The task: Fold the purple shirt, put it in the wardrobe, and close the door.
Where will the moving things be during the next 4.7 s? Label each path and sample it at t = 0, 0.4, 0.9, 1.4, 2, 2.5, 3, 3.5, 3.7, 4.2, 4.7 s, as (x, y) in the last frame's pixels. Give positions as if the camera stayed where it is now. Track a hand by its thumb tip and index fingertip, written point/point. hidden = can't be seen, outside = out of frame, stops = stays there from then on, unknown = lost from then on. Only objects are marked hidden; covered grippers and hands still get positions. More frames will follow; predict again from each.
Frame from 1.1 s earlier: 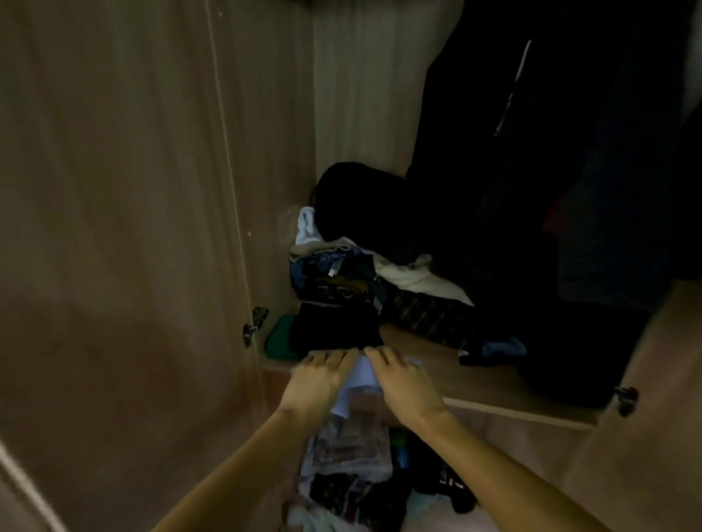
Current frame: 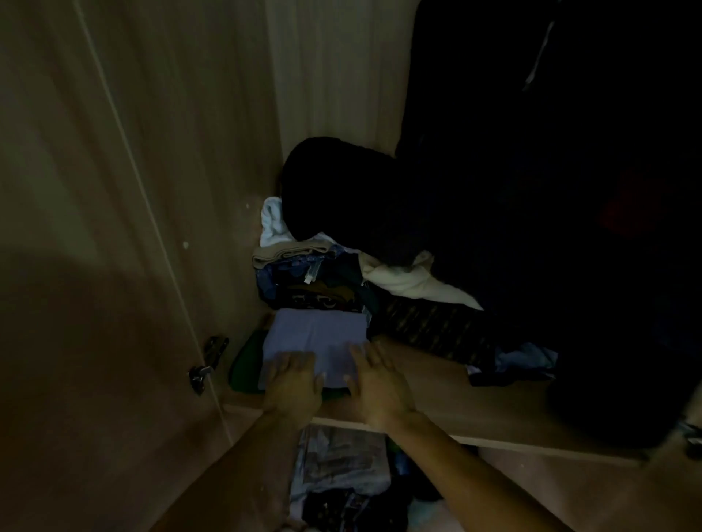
light wood wardrobe door: (77, 296) (77, 296) (77, 296) (77, 296) (119, 233) (116, 212) (199, 211) (254, 165) (255, 161) (280, 172) (273, 179)
left hand: (317, 377)/(312, 375) (362, 465)/(331, 427) outside unknown
right hand: (350, 366)/(356, 333) (393, 431)/(391, 396) outside unknown

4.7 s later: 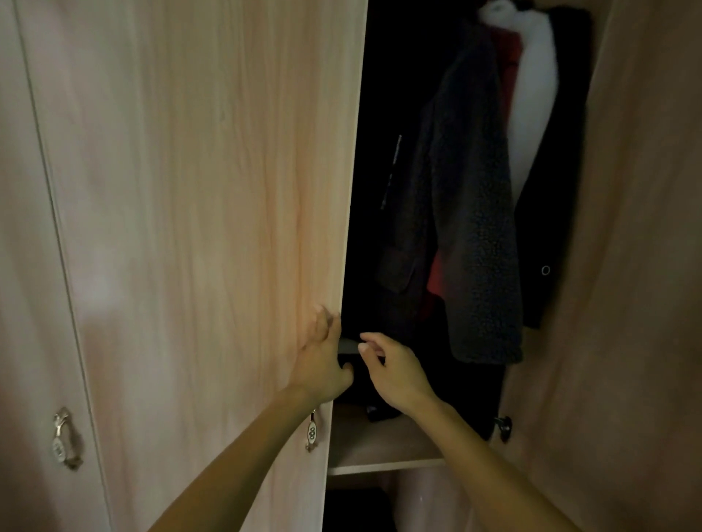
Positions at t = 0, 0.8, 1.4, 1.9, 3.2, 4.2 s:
light wood wardrobe door: (203, 258) (211, 278) stops
light wood wardrobe door: (625, 285) (625, 285) (625, 285) (604, 328) (466, 297) (446, 289)
left hand: (350, 364)/(339, 307) (436, 413)/(417, 374) outside outside (342, 423)/(337, 390) (331, 350)/(323, 331)
right hand: (362, 342)/(360, 330) (444, 415)/(432, 389) outside outside (369, 442)/(396, 377) (331, 362)/(340, 336)

